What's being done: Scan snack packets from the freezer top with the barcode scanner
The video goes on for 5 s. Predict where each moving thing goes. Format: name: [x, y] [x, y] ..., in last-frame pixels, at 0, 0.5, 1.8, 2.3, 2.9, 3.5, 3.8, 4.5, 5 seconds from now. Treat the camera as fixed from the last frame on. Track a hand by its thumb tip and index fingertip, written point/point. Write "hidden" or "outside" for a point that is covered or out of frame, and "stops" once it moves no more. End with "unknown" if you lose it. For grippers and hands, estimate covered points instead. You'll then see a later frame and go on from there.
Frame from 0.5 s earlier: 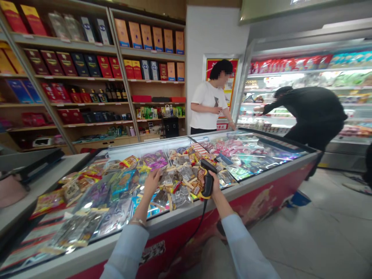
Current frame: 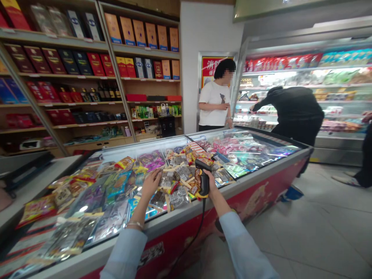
black and yellow barcode scanner: [204, 178] [202, 178] [118, 207] [115, 213] [114, 213] [115, 216] [132, 196] [176, 183] [204, 175]
clear packet of dark snacks: [59, 239] [59, 239] [59, 239] [57, 240] [49, 220] [48, 220] [69, 194] [162, 172] [167, 176]
left hand: [161, 173]/[161, 170] [156, 174]/[158, 172] [44, 230]/[49, 226] [65, 242]/[59, 231] [60, 218]/[56, 214] [56, 220]/[51, 217] [80, 194]/[74, 191] [163, 169]/[162, 165] [165, 171]/[166, 169]
right hand: [203, 169]/[199, 176] [200, 168]/[197, 175] [112, 195]/[109, 204] [109, 202]/[106, 211] [109, 202]/[106, 212] [108, 204]/[104, 216] [129, 183]/[125, 192] unknown

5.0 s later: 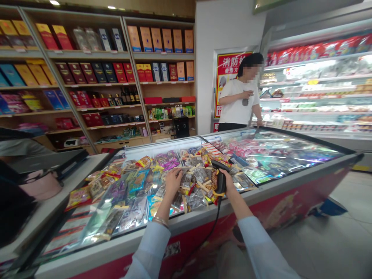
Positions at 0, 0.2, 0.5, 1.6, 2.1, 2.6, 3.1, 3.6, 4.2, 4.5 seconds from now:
black and yellow barcode scanner: [221, 178] [221, 177] [219, 176] [142, 193] [142, 196] [143, 198] [145, 196] [143, 199] [142, 199] [167, 182]
clear packet of dark snacks: [112, 222] [112, 222] [112, 222] [112, 222] [110, 222] [111, 212] [113, 188] [113, 189] [113, 189] [136, 180]
left hand: [181, 172]/[182, 169] [181, 172]/[182, 169] [178, 169]/[180, 166] [101, 200]/[104, 196] [118, 220]/[111, 213] [115, 217]/[115, 207] [119, 190]/[111, 181] [119, 191]/[112, 184] [118, 190]/[110, 184] [142, 182]/[135, 170]
right hand: [219, 169]/[217, 174] [219, 169]/[217, 173] [217, 166]/[215, 172] [139, 183]/[137, 190] [139, 187]/[137, 194] [140, 187]/[137, 195] [143, 185]/[139, 194] [138, 188]/[135, 197] [137, 188]/[134, 197] [164, 170]/[160, 178]

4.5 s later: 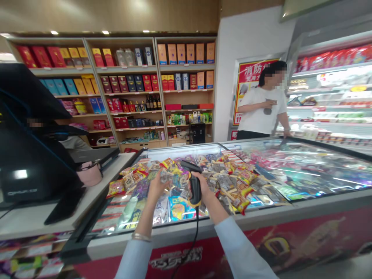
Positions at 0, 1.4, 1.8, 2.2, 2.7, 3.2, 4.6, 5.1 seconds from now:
black and yellow barcode scanner: [195, 184] [250, 189] [246, 184] [200, 177] [160, 187] [155, 196] [152, 199] [152, 199]
clear packet of dark snacks: [165, 178] [211, 175] hidden hidden hidden hidden hidden hidden
left hand: [169, 181]/[162, 169] [211, 175]/[209, 170] [194, 171]/[196, 165] [148, 176]/[149, 172] [118, 186]/[118, 178] [125, 190]/[119, 185] [113, 186]/[114, 180] unknown
right hand: [192, 171]/[188, 179] [249, 179]/[247, 185] [243, 175]/[240, 179] [198, 168]/[195, 173] [159, 177]/[156, 184] [153, 185]/[150, 192] [148, 188]/[146, 196] [148, 189]/[146, 197]

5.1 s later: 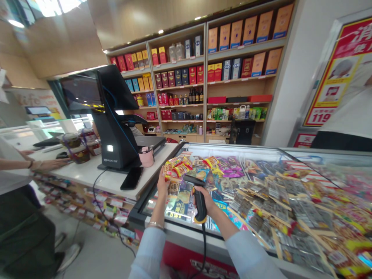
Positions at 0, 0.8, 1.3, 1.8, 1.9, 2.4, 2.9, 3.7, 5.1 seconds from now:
black and yellow barcode scanner: [199, 198] [198, 199] [199, 198] [199, 198] [199, 198] [200, 199] [229, 182] [351, 227] [293, 202]
yellow and red snack packet: [166, 173] [166, 174] [167, 175] [168, 173] [168, 174] [169, 174] [191, 168] [287, 194] hidden
right hand: [195, 186]/[192, 194] [194, 186]/[192, 193] [195, 186]/[191, 193] [196, 185]/[192, 193] [196, 186]/[192, 193] [196, 185]/[192, 192] [228, 169]/[222, 176] [350, 210]/[340, 215] [291, 187]/[285, 193]

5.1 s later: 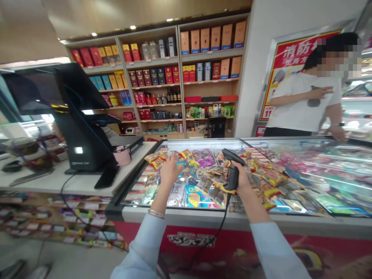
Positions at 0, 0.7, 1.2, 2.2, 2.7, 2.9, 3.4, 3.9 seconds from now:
black and yellow barcode scanner: [232, 171] [178, 185] [179, 189] [178, 195] [178, 193] [177, 191] [222, 169] [265, 180]
clear packet of dark snacks: hidden [151, 175] [146, 173] [143, 175] [143, 175] [147, 175] [193, 163] [223, 169]
left hand: [181, 166]/[175, 153] [159, 178]/[151, 170] [150, 176]/[148, 170] [138, 175]/[141, 171] [139, 175]/[143, 171] [143, 174]/[147, 170] [196, 165]/[196, 159] [224, 168]/[223, 162]
right hand: [231, 161]/[228, 167] [175, 174]/[175, 181] [175, 178]/[174, 185] [172, 183]/[171, 191] [174, 182]/[172, 189] [173, 181]/[171, 188] [219, 159]/[215, 164] [263, 170]/[258, 175]

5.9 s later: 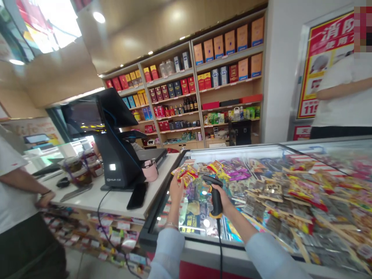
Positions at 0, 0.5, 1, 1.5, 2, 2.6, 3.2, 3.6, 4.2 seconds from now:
black and yellow barcode scanner: [215, 195] [212, 199] [212, 200] [213, 201] [212, 200] [306, 167] [356, 200] [345, 198] hidden
yellow and red snack packet: [185, 177] [185, 180] [183, 179] [182, 177] [184, 176] [243, 158] [273, 178] [274, 176] hidden
left hand: [182, 179]/[179, 173] [188, 186]/[182, 177] [187, 185]/[180, 178] [187, 184]/[180, 178] [187, 184]/[180, 178] [248, 165]/[239, 152] [278, 180]/[270, 171] [281, 181]/[270, 172] [245, 148]/[239, 145]
right hand: [212, 184]/[210, 192] [209, 188]/[206, 194] [209, 188]/[206, 195] [209, 188]/[206, 196] [209, 187]/[206, 195] [302, 150]/[294, 157] [350, 185]/[343, 190] [337, 185]/[339, 191] unknown

